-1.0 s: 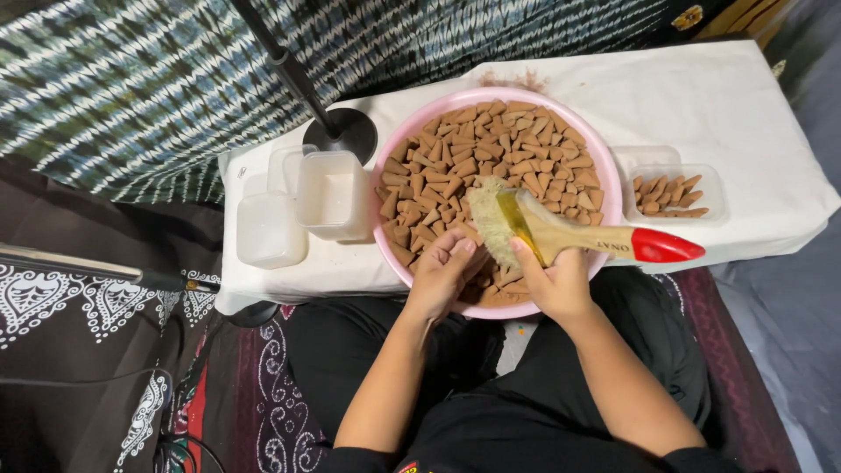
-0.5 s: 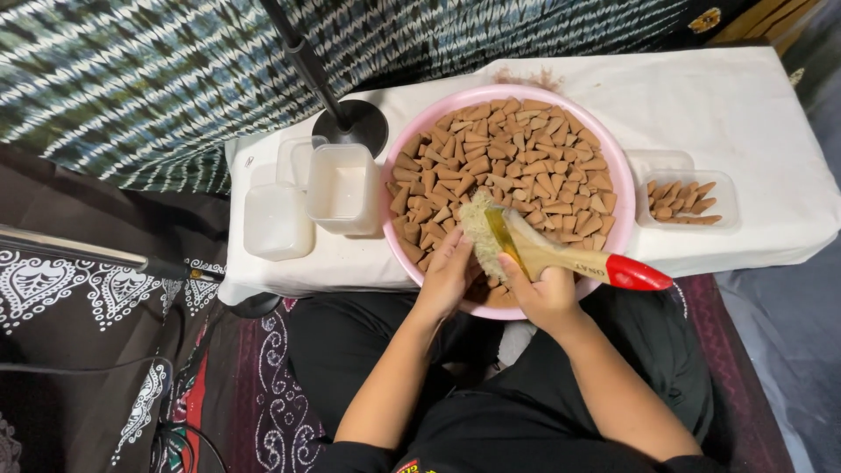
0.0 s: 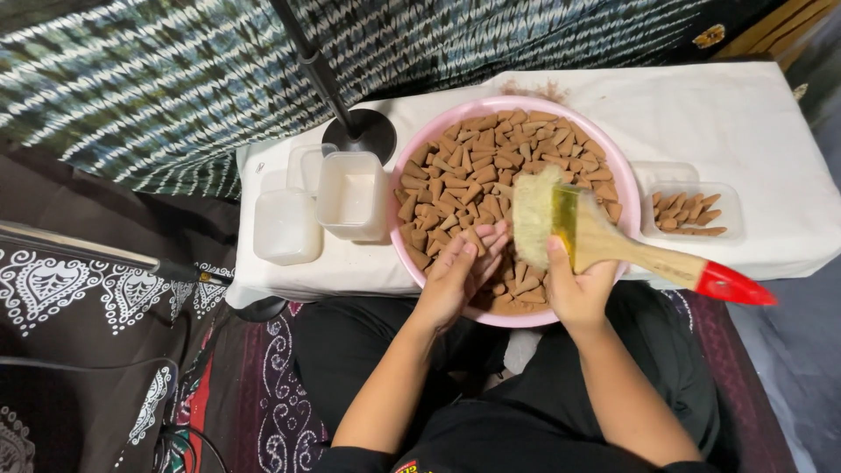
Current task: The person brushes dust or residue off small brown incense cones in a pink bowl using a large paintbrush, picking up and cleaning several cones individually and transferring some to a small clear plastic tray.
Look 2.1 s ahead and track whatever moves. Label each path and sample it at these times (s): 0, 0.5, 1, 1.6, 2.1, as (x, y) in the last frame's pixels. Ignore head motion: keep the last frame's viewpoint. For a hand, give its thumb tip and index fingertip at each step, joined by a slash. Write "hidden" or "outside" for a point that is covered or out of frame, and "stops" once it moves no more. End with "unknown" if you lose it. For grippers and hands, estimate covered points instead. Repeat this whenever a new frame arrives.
large wooden paintbrush with red tip: (608, 242) (553, 231) (531, 245) (639, 253) (590, 232)
small brown incense cone: (474, 240) (469, 234) (472, 233) (476, 230) (496, 248)
left hand: (473, 242)/(492, 225) (470, 240)/(478, 221) (464, 230)/(473, 231) (477, 230)/(492, 224) (501, 257)/(504, 235)
right hand: (556, 236)/(584, 204) (509, 246)/(527, 246) (536, 262)/(548, 242) (577, 240)/(602, 213) (541, 239)/(557, 208)

